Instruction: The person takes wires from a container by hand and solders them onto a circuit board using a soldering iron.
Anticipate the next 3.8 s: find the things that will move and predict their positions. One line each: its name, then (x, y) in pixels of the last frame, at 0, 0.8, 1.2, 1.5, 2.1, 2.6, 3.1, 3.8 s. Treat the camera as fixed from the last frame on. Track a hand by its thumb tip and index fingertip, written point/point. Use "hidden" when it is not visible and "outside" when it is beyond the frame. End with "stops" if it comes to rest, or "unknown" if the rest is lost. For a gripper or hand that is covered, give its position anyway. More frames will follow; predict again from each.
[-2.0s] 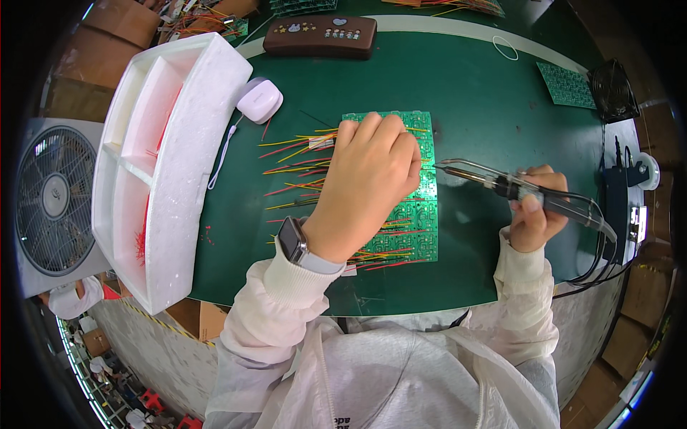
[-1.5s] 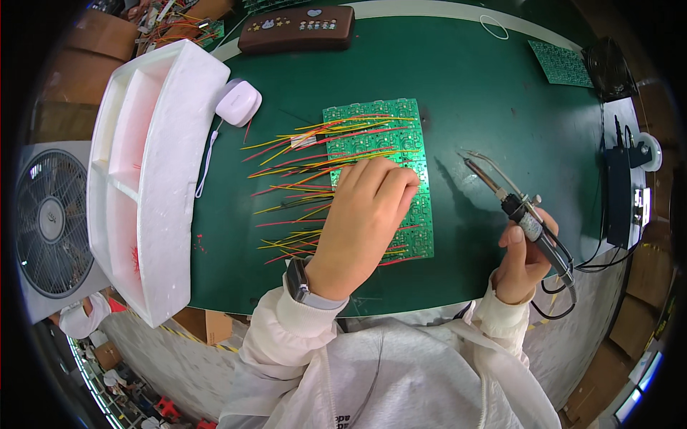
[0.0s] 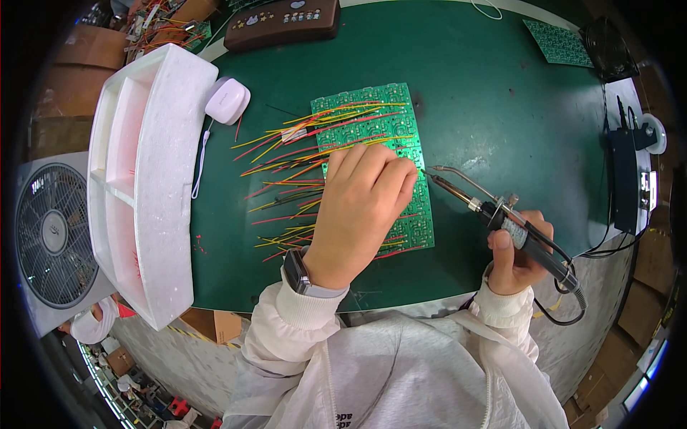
soldering iron: (501, 219) (498, 215) (499, 214) (499, 213) (500, 213) (499, 212) (551, 199) (530, 168)
left hand: (405, 178)/(408, 173) (405, 178)/(408, 171) (403, 178)/(406, 172) (402, 178)/(406, 172) (408, 176)/(409, 171) (408, 178)/(409, 172) (409, 172)/(407, 169) (94, 120)/(93, 118)
right hand: (495, 235)/(515, 217) (493, 229)/(510, 216) (496, 227)/(511, 216) (496, 227)/(510, 216) (495, 228)/(513, 215) (496, 228)/(512, 215) (556, 215)/(563, 196) (526, 178)/(538, 164)

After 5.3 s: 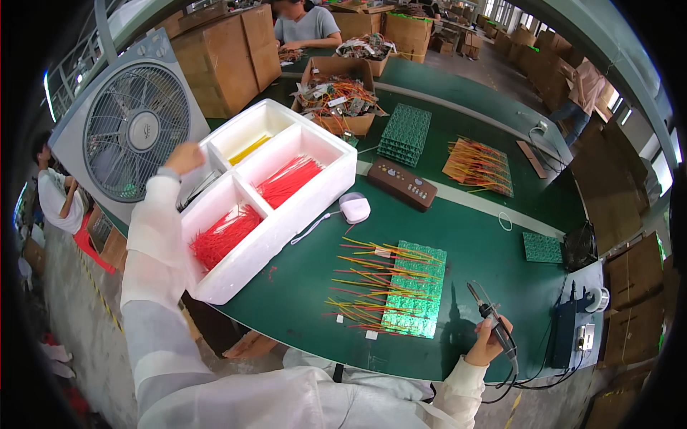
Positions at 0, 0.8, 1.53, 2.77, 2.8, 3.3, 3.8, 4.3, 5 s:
soldering iron: (491, 315) (486, 316) (486, 316) (490, 286) (490, 286) (481, 287) (479, 286) (480, 282) (480, 280)
black wire: hidden hidden (195, 187) (428, 260) (428, 260) (426, 263) (425, 262) (428, 262) (436, 264)
left hand: (203, 162)/(199, 159) (194, 187)/(191, 186) (193, 187)/(193, 185) (430, 264)/(431, 261) stops
right hand: (488, 321)/(496, 317) (483, 322)/(490, 317) (482, 321)/(490, 317) (493, 284)/(498, 283) (494, 285)/(499, 284) (484, 289)/(490, 287) (480, 289)/(486, 286) (483, 286)/(488, 283) (482, 283)/(488, 281)

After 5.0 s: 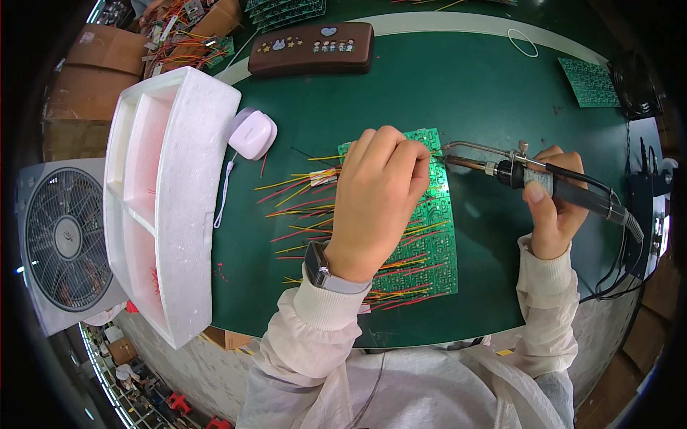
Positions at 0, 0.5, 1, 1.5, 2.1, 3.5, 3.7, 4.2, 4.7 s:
soldering iron: (522, 176) (522, 177) (549, 177) (552, 168) (542, 206) (536, 192) (541, 203) (535, 206) (528, 204)
black wire: hidden hidden hidden hidden hidden (333, 229) (436, 196) (433, 191) (435, 189)
left hand: (413, 164)/(418, 159) (413, 165)/(418, 158) (414, 162)/(419, 156) (108, 241)/(106, 231) (134, 230)/(132, 227) (320, 236)/(314, 232) (422, 197)/(419, 190) stops
right hand: (528, 187)/(536, 175) (528, 188)/(537, 174) (561, 188)/(563, 173) (562, 176)/(561, 161) (555, 226)/(553, 198) (550, 203)/(552, 187) (560, 211)/(558, 195) (558, 210)/(552, 193) (550, 206)/(544, 192)

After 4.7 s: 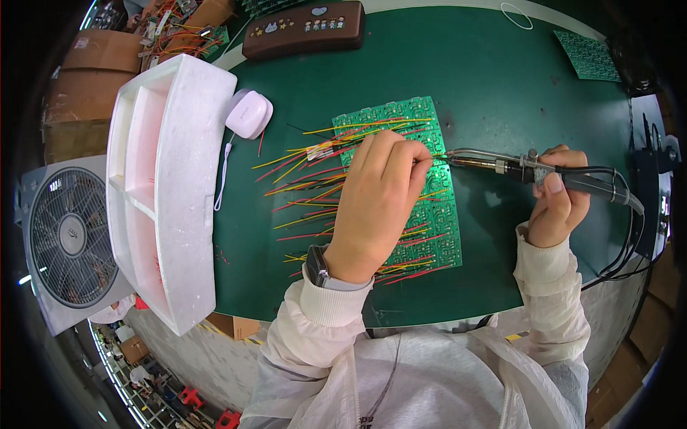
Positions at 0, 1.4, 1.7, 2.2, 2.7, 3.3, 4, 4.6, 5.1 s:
soldering iron: (529, 172) (527, 171) (529, 172) (564, 169) (577, 165) (569, 161) (551, 196) stops
black wire: hidden hidden hidden hidden hidden hidden (415, 200) (341, 226) (288, 244)
left hand: (419, 164)/(416, 157) (421, 164)/(421, 158) (418, 164)/(420, 158) (416, 169)/(422, 159) (130, 230)/(124, 208) (135, 218)/(134, 214) (398, 212)/(408, 205) (257, 251)/(255, 242) (292, 246)/(281, 241)
right hand: (551, 172)/(545, 159) (545, 173)/(547, 168) (546, 174)/(549, 169) (585, 172)/(579, 164) (596, 175)/(592, 162) (588, 169)/(583, 158) (573, 202)/(567, 187) stops

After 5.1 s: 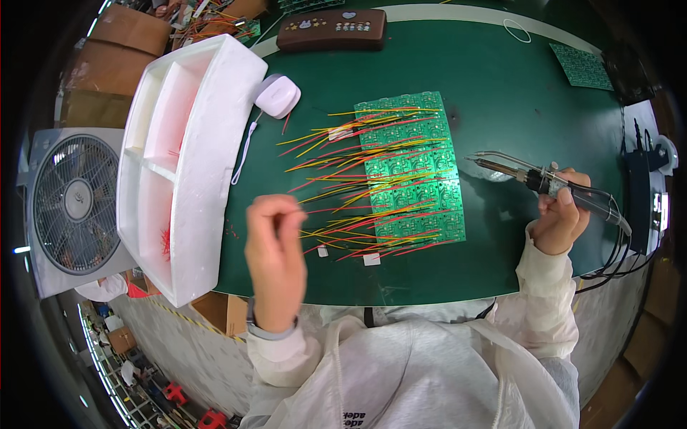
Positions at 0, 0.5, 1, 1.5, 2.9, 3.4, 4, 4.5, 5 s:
soldering iron: (546, 183) (533, 189) (529, 191) (526, 190) (522, 191) (523, 187) (568, 178) (568, 171) (569, 163)
green circuit board with wires: (412, 168) (412, 168) (412, 168) (412, 168) (412, 168) (412, 168) (412, 168) (408, 164) (426, 149)
black wire: (304, 212) (442, 172) (442, 175) (441, 174) (445, 174) (443, 172) (441, 174) hidden hidden
left hand: (307, 215)/(298, 208) (432, 184)/(431, 176) (428, 182)/(430, 175) (429, 182)/(429, 174) (429, 184)/(435, 176) (429, 185)/(434, 176) (429, 185)/(433, 175) (436, 242)/(409, 173) (452, 229)/(428, 155)
right hand: (565, 187)/(559, 175) (552, 192)/(547, 179) (548, 194)/(544, 182) (544, 192)/(541, 182) (536, 195)/(536, 185) (534, 187)/(535, 181) (588, 186)/(579, 173) (587, 180)/(583, 167) (584, 170)/(580, 161)

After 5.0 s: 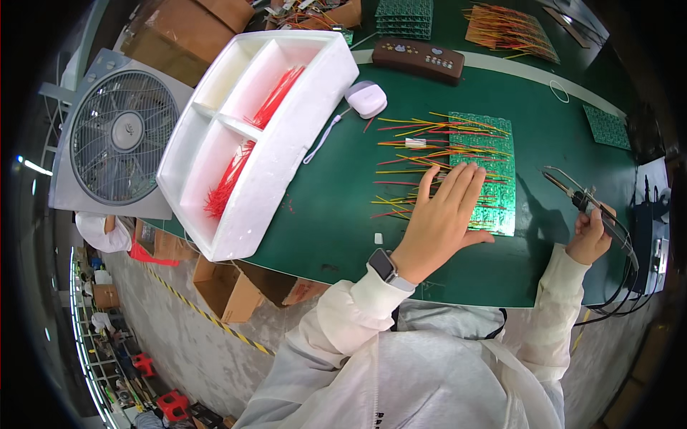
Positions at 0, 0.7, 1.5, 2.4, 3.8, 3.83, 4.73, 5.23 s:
soldering iron: (586, 204) (582, 206) (580, 206) (581, 206) (563, 218) stops
black wire: hidden hidden hidden (345, 195) (496, 191) (498, 190) (498, 196) (497, 197)
black wire: hidden hidden hidden (327, 200) (344, 210) stops
left hand: (490, 242)/(484, 175) (197, 156)/(196, 153) (166, 151)/(166, 149) (344, 202)/(339, 194) (487, 200)/(492, 190) stops
right hand: (597, 209)/(595, 204) (593, 211)/(591, 204) (592, 214)/(590, 206) (594, 212)/(591, 205) (575, 221)/(574, 216) (576, 221)/(574, 216) (572, 223)/(569, 217) (571, 223)/(568, 217)

